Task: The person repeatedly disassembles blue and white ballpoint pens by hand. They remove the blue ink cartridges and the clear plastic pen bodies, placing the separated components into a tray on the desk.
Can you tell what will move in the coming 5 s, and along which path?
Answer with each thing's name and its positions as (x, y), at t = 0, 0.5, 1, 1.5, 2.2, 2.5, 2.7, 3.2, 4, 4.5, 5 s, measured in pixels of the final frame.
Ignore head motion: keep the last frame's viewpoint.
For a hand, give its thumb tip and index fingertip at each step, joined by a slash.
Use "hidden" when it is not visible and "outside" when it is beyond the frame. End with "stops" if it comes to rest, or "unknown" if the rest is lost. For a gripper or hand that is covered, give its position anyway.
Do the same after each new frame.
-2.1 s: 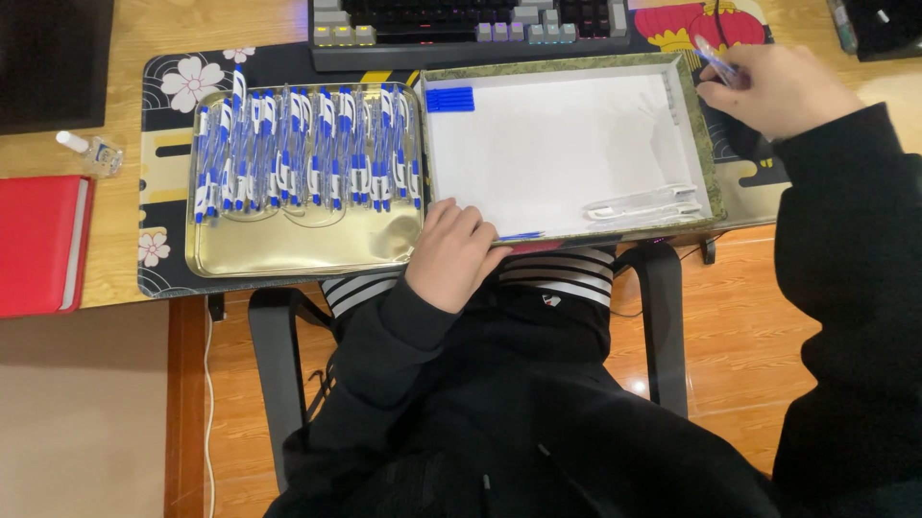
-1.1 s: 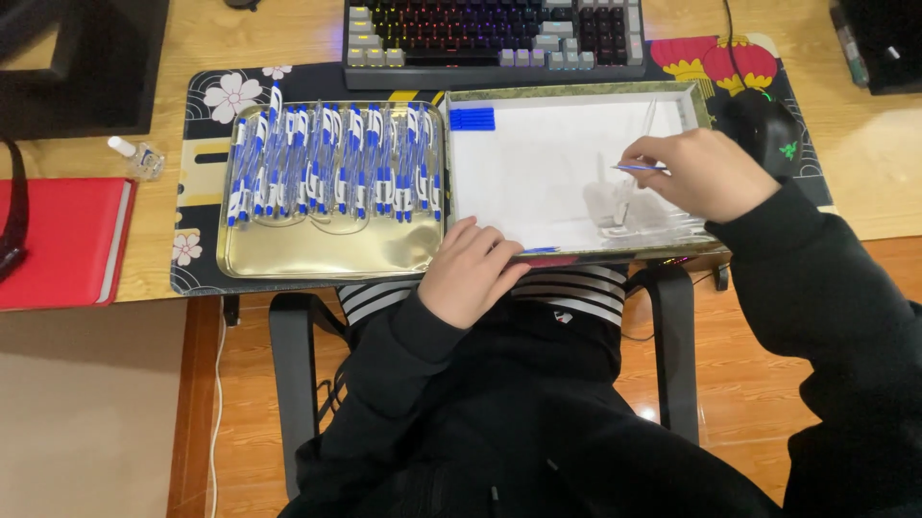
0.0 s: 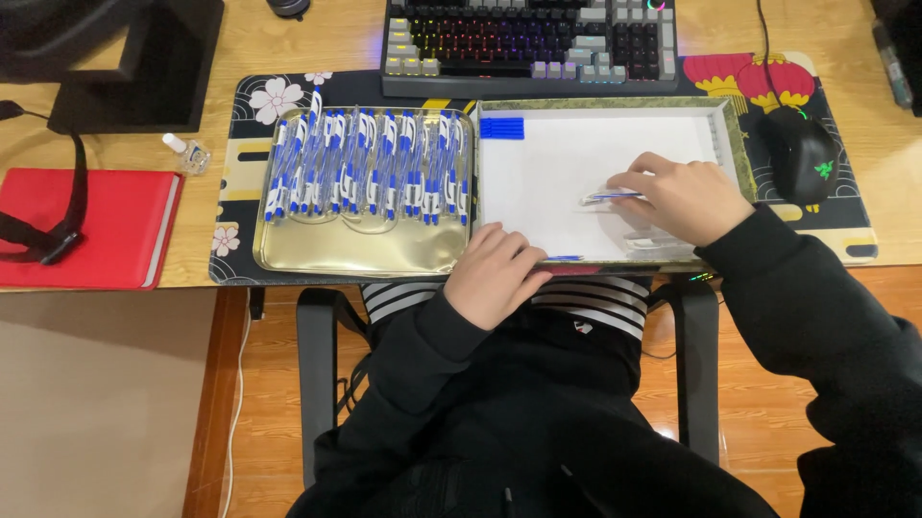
thin blue ink refill: (627, 194) (618, 202) (613, 201) (642, 203) (663, 208) (668, 209) (666, 208) (674, 202) (661, 203) (657, 206) (667, 199)
clear pen barrel with white clip: (631, 199) (634, 199) (631, 192) (655, 212) (679, 224) stops
left hand: (548, 275)/(541, 257) (548, 275)/(542, 257) (548, 276)/(542, 258) (551, 275)/(542, 259) (551, 276)/(542, 257) (551, 275)/(542, 259) (552, 277)/(542, 257) (384, 193)/(366, 172) (332, 194)/(333, 181) (323, 203)/(315, 183) (326, 213)/(322, 189)
right hand: (619, 203)/(618, 188) (615, 208)/(617, 193) (618, 199)/(612, 187) (640, 210)/(636, 201) (662, 224)/(660, 215) (664, 224)/(670, 216) (665, 225)/(668, 219) (660, 224)/(669, 206) (650, 216)/(653, 206) (646, 217)/(647, 207) (644, 194)/(635, 190)

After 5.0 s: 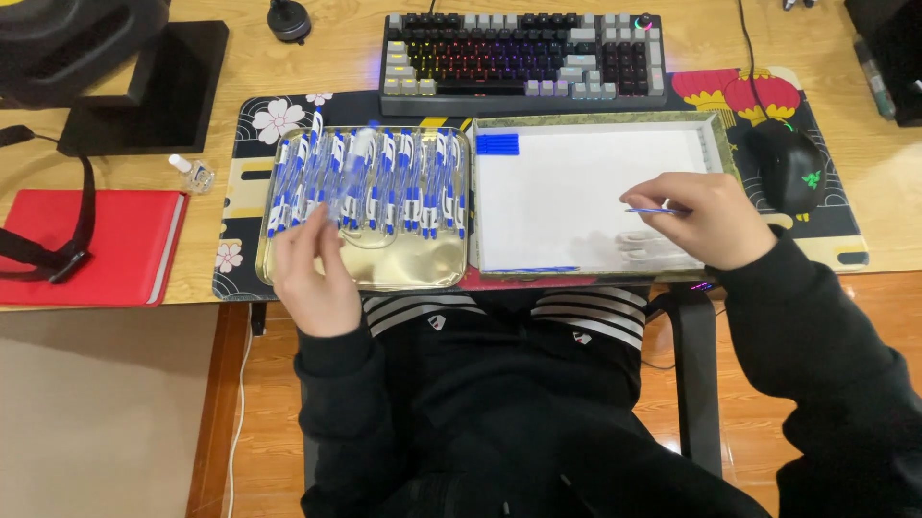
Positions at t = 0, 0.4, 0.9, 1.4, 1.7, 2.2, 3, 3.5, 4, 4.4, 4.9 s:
thin blue ink refill: (658, 211) (628, 281) (631, 314) (604, 331) (595, 342) (603, 328) (619, 338) (597, 330) (609, 290) (568, 147) (501, 163)
clear pen barrel with white clip: (347, 176) (571, 301) (556, 307) (527, 299) (526, 305) (531, 313) (538, 331) (557, 326) (553, 312) stops
blue pen plunger: hidden hidden hidden hidden hidden hidden hidden (569, 325) (569, 293) (527, 166) (491, 155)
left hand: (328, 231)/(324, 207) (522, 322)/(542, 298) (545, 316)/(556, 304) (531, 310)/(527, 294) (530, 310)/(526, 293) (541, 320)/(526, 306) (558, 337)/(549, 317) (558, 334)/(555, 314) (553, 323)/(556, 307) stops
right hand: (636, 207)/(627, 203) (586, 272)/(576, 278) (616, 296)/(574, 282) (574, 315)/(552, 307) (559, 326)/(541, 317) (558, 318)/(552, 312) (577, 331)/(560, 328) (559, 327)/(552, 311) (560, 293)/(554, 291) (552, 160)/(555, 158) (510, 157)/(517, 158)

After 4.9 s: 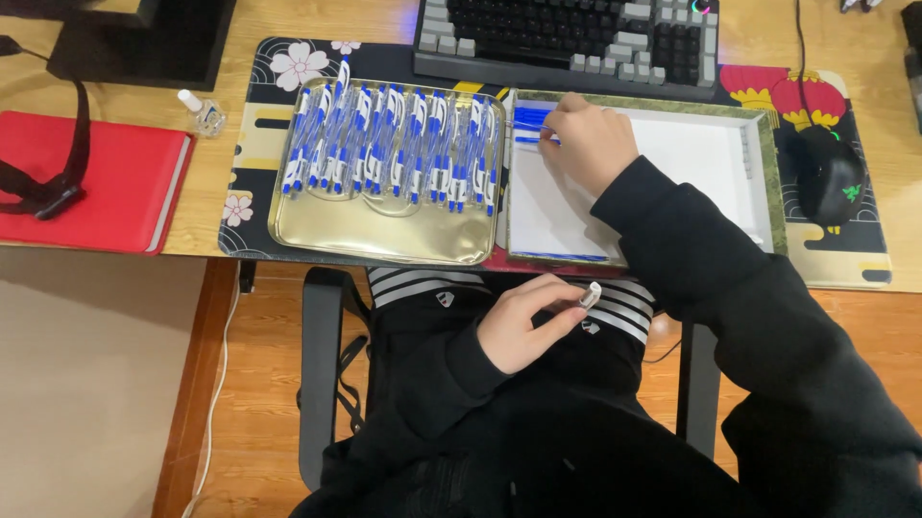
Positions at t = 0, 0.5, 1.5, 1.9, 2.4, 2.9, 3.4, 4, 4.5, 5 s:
thin blue ink refill: (536, 138) (522, 121) (562, 148) (566, 269) (633, 210) (727, 135) (681, 156) (847, 74) (758, 102) (755, 94)
clear pen barrel with white clip: (586, 298) (581, 293) (574, 287) (539, 278) (554, 230) (650, 153) (661, 176) (828, 112) (771, 95) (766, 88)
thin blue ink refill: hidden hidden hidden hidden hidden (564, 239) (577, 212) (576, 238) (584, 229) (591, 242)
small metal spring: hidden hidden hidden hidden hidden hidden (597, 168) (778, 86) (745, 136) (738, 133)
left hand: (581, 313)/(590, 297) (577, 309)/(586, 291) (572, 303)/(580, 278) (521, 270)/(504, 232) (474, 244)/(481, 231) (527, 264)/(535, 255) (526, 261)/(532, 254) (521, 235)/(523, 226) (532, 226)/(526, 211) (576, 268)/(554, 249)
right hand: (547, 133)/(554, 135) (538, 123)/(548, 124) (555, 157)/(552, 152) (552, 276)/(537, 260) (583, 240)/(572, 221) (650, 150)/(644, 142) (644, 152)/(613, 155) (780, 76)/(795, 119) (744, 123)/(772, 126) (741, 118)/(776, 116)

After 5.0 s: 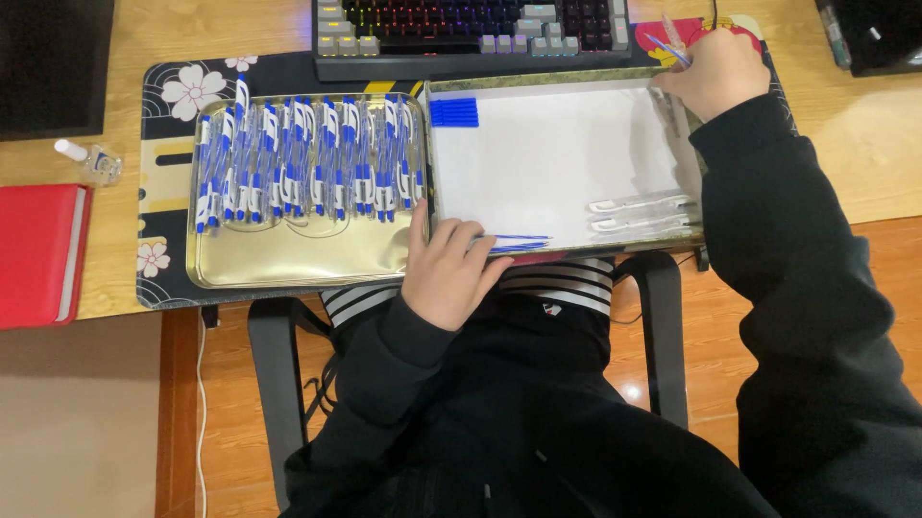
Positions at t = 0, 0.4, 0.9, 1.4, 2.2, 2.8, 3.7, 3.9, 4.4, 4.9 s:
thin blue ink refill: (668, 50) (670, 52) (676, 56) (727, 24) (650, 122) (641, 142) (668, 157) (662, 160) (640, 175) (642, 194)
clear pen barrel with white clip: (677, 43) (685, 36) (687, 40) (720, 26) (644, 139) (640, 182) (642, 196) stops
clear pen barrel with white clip: hidden hidden hidden hidden hidden hidden hidden (387, 155) (354, 155) (344, 174)
left hand: (512, 259)/(488, 244) (504, 259)/(493, 241) (502, 258)/(491, 242) (499, 258)/(491, 237) (501, 261)/(496, 237) (500, 260)/(494, 236) (460, 246)/(456, 216) (402, 213)/(396, 195) (375, 216)/(384, 190) (328, 214)/(316, 189)
right hand: (659, 77)/(693, 70) (640, 93)/(697, 44) (662, 89)/(703, 54) (693, 41)/outside (650, 151)/(645, 133) (644, 157)/(647, 155) (665, 176)/(673, 176) (653, 172)/(653, 166) (632, 191)/(620, 179) (621, 198)/(605, 195)

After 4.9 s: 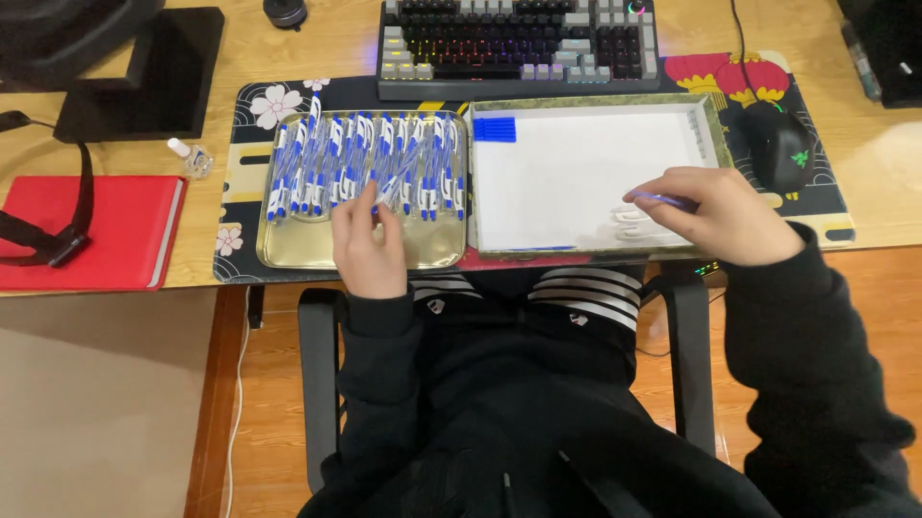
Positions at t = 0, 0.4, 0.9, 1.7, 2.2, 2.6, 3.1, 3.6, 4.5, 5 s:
thin blue ink refill: (663, 199) (649, 288) (564, 284) (597, 319) (605, 305) (613, 296) (620, 290) (635, 261) (663, 228) (498, 162)
clear pen barrel with white clip: (398, 173) (519, 281) (510, 271) (531, 287) (530, 288) (533, 297) (533, 301) (549, 298) stops
blue pen plunger: hidden hidden hidden hidden hidden hidden hidden (553, 293) (571, 241) (492, 165)
left hand: (381, 207)/(374, 184) (449, 270)/(444, 245) (501, 272)/(506, 251) (530, 281)/(526, 264) (538, 293)/(528, 269) (548, 308)/(535, 285) (541, 299)/(533, 275) (556, 315)/(549, 291) (554, 307)/(560, 292) (548, 305)/(556, 287)
right hand: (642, 201)/(629, 200) (603, 264)/(580, 244) (550, 275)/(530, 264) (547, 288)/(542, 282) (555, 289)/(539, 294) (565, 292)/(545, 306) (588, 276)/(557, 299) (599, 268)/(558, 275) (588, 223)/(579, 223) (509, 159)/(513, 159)

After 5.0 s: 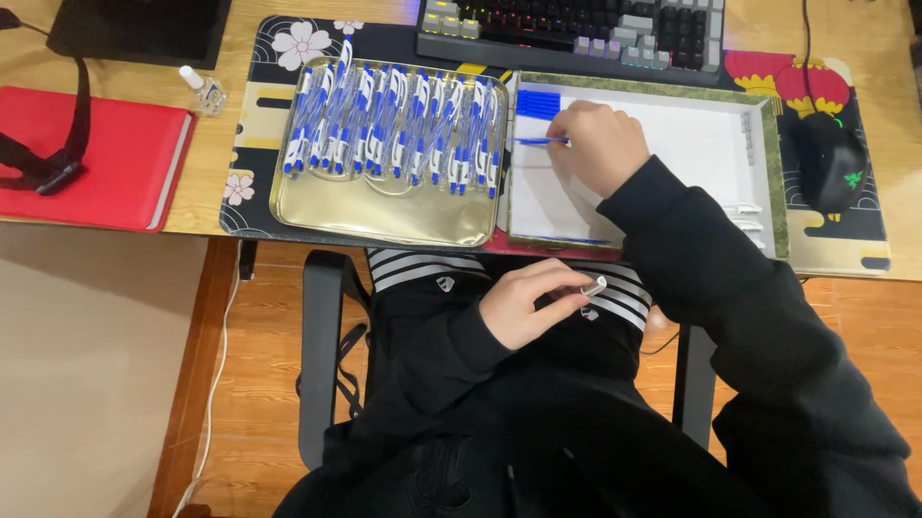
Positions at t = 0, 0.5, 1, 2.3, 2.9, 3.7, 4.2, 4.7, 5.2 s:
thin blue ink refill: (540, 140) (526, 112) (525, 120) (623, 226) (772, 104) (756, 135) (826, 65) (758, 103) (757, 99)
clear pen barrel with white clip: (591, 289) (588, 288) (591, 291) (555, 219) (676, 97) (706, 117) (815, 93) (755, 94) (753, 90)
blue pen plunger: (536, 142) (533, 119) (532, 119) (543, 121) stops
thin blue ink refill: hidden hidden hidden hidden (565, 207) (575, 185) (558, 204) (578, 208) (578, 228)
small metal spring: hidden hidden hidden hidden hidden (634, 138) (769, 77) (735, 133) (742, 126)
left hand: (584, 301)/(594, 283) (582, 298)/(592, 283) (584, 300)/(594, 285) (488, 221)/(488, 205) (536, 247)/(541, 240) (524, 233)/(528, 223) (534, 201)/(534, 194) (581, 229)/(566, 201) (583, 247)/(567, 228)
right hand: (554, 139)/(556, 139) (541, 119)/(550, 116) (533, 118)/(549, 117) (573, 231)/(554, 208) (662, 107)/(661, 105) (653, 124)/(660, 152) (775, 72)/(787, 79) (742, 118)/(766, 123) (746, 106)/(760, 130)

